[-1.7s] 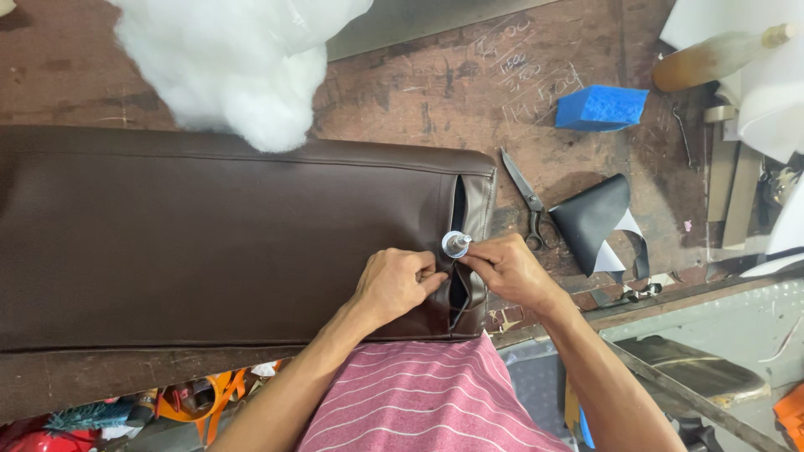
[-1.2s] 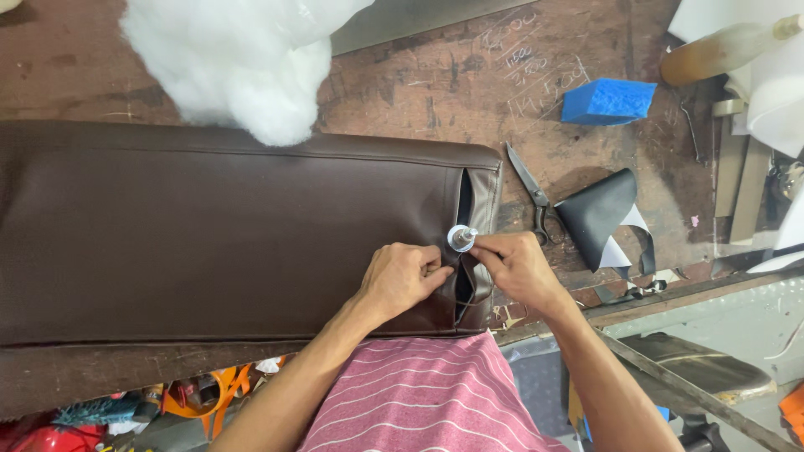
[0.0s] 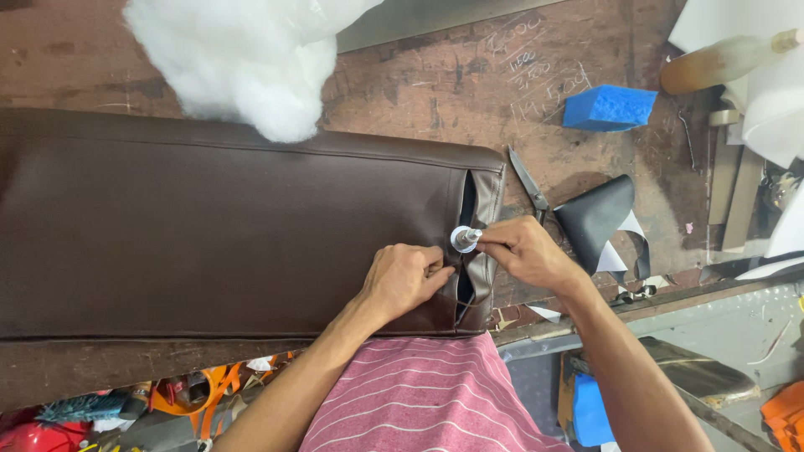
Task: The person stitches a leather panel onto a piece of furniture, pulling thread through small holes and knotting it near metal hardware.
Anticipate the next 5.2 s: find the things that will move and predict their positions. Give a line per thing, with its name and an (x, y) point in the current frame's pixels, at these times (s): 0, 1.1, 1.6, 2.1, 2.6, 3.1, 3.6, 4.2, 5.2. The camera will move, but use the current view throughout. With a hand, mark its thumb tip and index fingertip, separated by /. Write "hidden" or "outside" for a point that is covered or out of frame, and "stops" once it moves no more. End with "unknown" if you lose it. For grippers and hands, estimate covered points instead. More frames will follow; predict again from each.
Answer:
left hand: (452, 271)/(433, 271) (450, 270)/(431, 270) (451, 272)/(432, 272) (450, 272)/(433, 270) (499, 353)/(496, 327) (451, 278)/(448, 259) (451, 277)/(458, 268) (444, 282)/(457, 270) (443, 276)/(460, 268)
right hand: (482, 247)/(475, 241) (480, 259)/(476, 247) (485, 258)/(474, 251) (480, 264)/(468, 258) (484, 260)/(471, 245) (485, 258)/(475, 243) (481, 262)/(472, 250) (481, 263)/(475, 252) (480, 267)/(479, 256)

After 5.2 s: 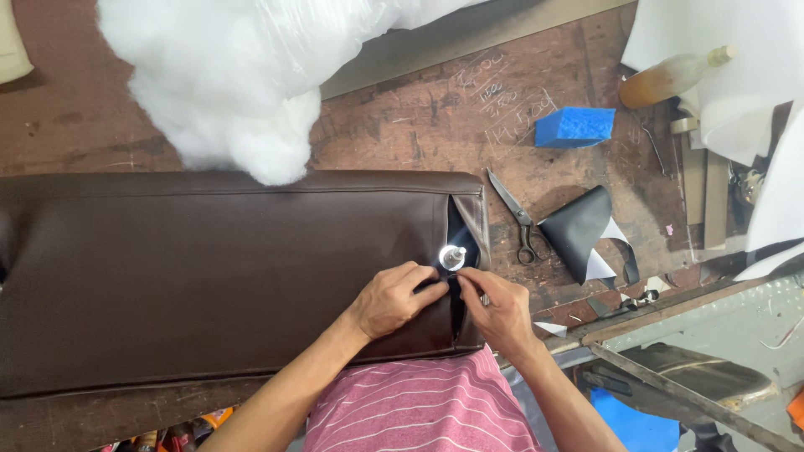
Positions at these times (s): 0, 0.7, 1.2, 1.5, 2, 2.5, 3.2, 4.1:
curved needle with dark thread: (452, 275) (457, 272) (457, 275) (457, 271) (451, 276) (454, 275) (444, 281) (431, 343)
left hand: (429, 293)/(444, 284) (434, 299)/(444, 290) (424, 296)/(438, 285) (430, 300)/(440, 289) (432, 303)/(434, 296) (434, 302)/(440, 291) (436, 319)/(438, 308) (428, 342)/(428, 339)
right hand: (462, 281)/(460, 270) (466, 279)/(466, 268) (468, 279)/(468, 268) (467, 273)/(465, 265) (460, 277)/(456, 268) (460, 277)/(460, 269) (448, 282)/(447, 278) (428, 357)/(431, 346)

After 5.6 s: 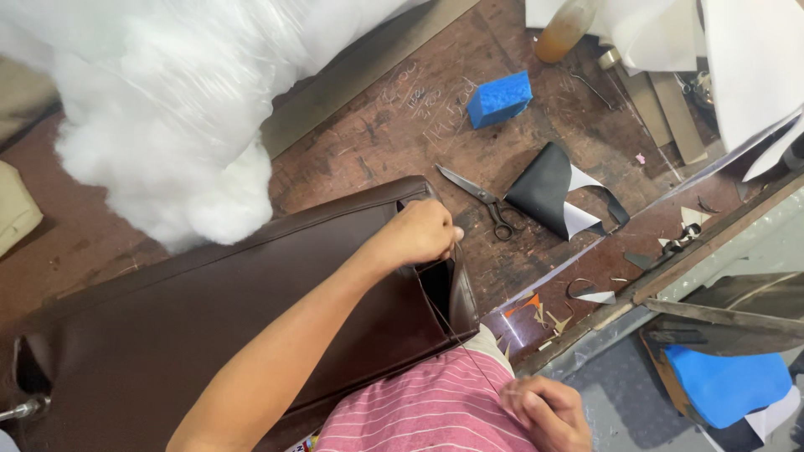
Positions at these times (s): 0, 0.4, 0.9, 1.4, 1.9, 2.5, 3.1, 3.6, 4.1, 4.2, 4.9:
curved needle with dark thread: (505, 394) (577, 433) (597, 430) (584, 422) (620, 429) (563, 409) (437, 325) (478, 347) (534, 359) (531, 359) (517, 416)
left hand: (462, 238)/(445, 249) (468, 315)/(462, 295) (430, 291)/(423, 277) (459, 400)/(462, 400) (453, 364)/(452, 362) (447, 391)/(441, 387) outside (424, 251)/(427, 241) (420, 245)/(429, 243) (415, 244)/(423, 244) (400, 252)/(421, 250)
right hand: (531, 399)/(524, 412) (647, 427)/(631, 435) (670, 422)/(656, 443) (676, 424)/(660, 439) (697, 417)/(686, 434) (609, 384)/(594, 389) (448, 330)/(435, 338) (487, 359)/(475, 365) (549, 365)/(529, 382) (549, 370)/(528, 386) (524, 424)/(521, 442)

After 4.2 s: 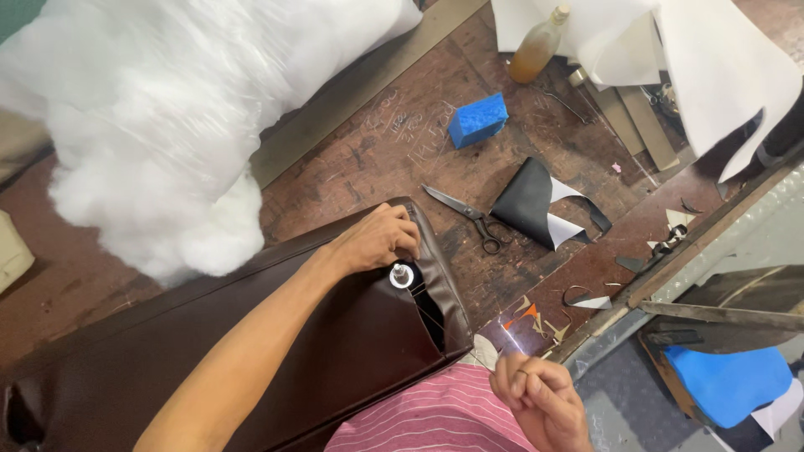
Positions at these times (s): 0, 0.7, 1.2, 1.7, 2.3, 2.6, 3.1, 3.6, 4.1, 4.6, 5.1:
curved needle with dark thread: (523, 373) (515, 430) (501, 426) (473, 415) (473, 444) outside outside outside (520, 419) hidden hidden
left hand: (404, 263)/(412, 262) (389, 272)/(410, 268) (377, 273)/(399, 268) (374, 313)/(411, 286) (382, 307)/(391, 290) (384, 305)/(396, 288) (384, 297)/(396, 285) (386, 289)/(396, 279) (398, 311)/(409, 283) (436, 342)/(446, 338) (461, 307)/(465, 306)
right hand: (540, 383)/(521, 400) (522, 438)/outside (512, 437)/outside (483, 444)/outside outside outside outside outside (540, 432)/outside (619, 356)/(611, 360) (610, 280)/(606, 272)

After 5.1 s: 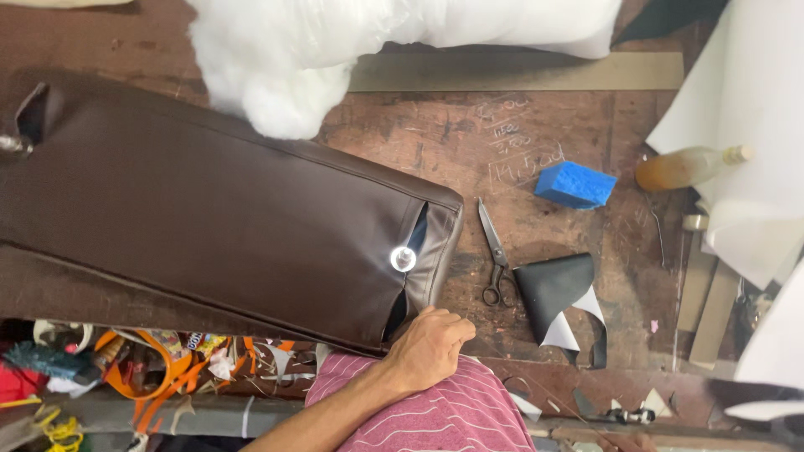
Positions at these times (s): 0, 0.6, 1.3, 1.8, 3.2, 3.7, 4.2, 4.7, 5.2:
curved needle with dark thread: hidden (653, 320) (461, 289) (441, 280) (423, 279) stops
left hand: (462, 339)/(465, 341) (474, 330)/(478, 329) (467, 332)/(481, 330) (464, 343)/(471, 335) (461, 334)/(465, 333) (462, 336)/(472, 331) (460, 336)/(471, 331) (462, 334)/(470, 332) (460, 334)/(466, 336)
right hand: (596, 421)/(599, 411) (695, 323)/(681, 318) (476, 289)/(473, 280) (444, 276)/(448, 267) (426, 282)/(437, 279) (424, 283)/(429, 278) (424, 279)/(421, 268) stops

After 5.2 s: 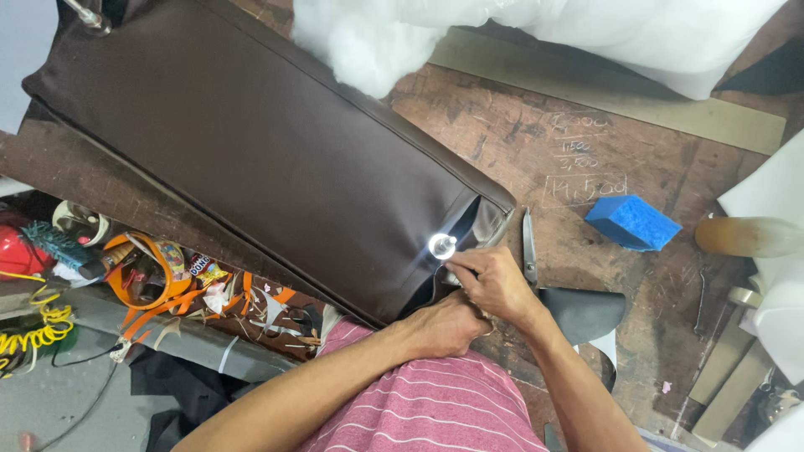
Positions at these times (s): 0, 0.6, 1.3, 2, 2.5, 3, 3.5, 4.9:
left hand: (463, 333)/(468, 337) (466, 335)/(475, 335) (467, 335)/(475, 337) (466, 347)/(472, 346) (459, 347)/(465, 346) (457, 306)/(442, 295) (439, 289)/(435, 286) (436, 291)/(434, 283)

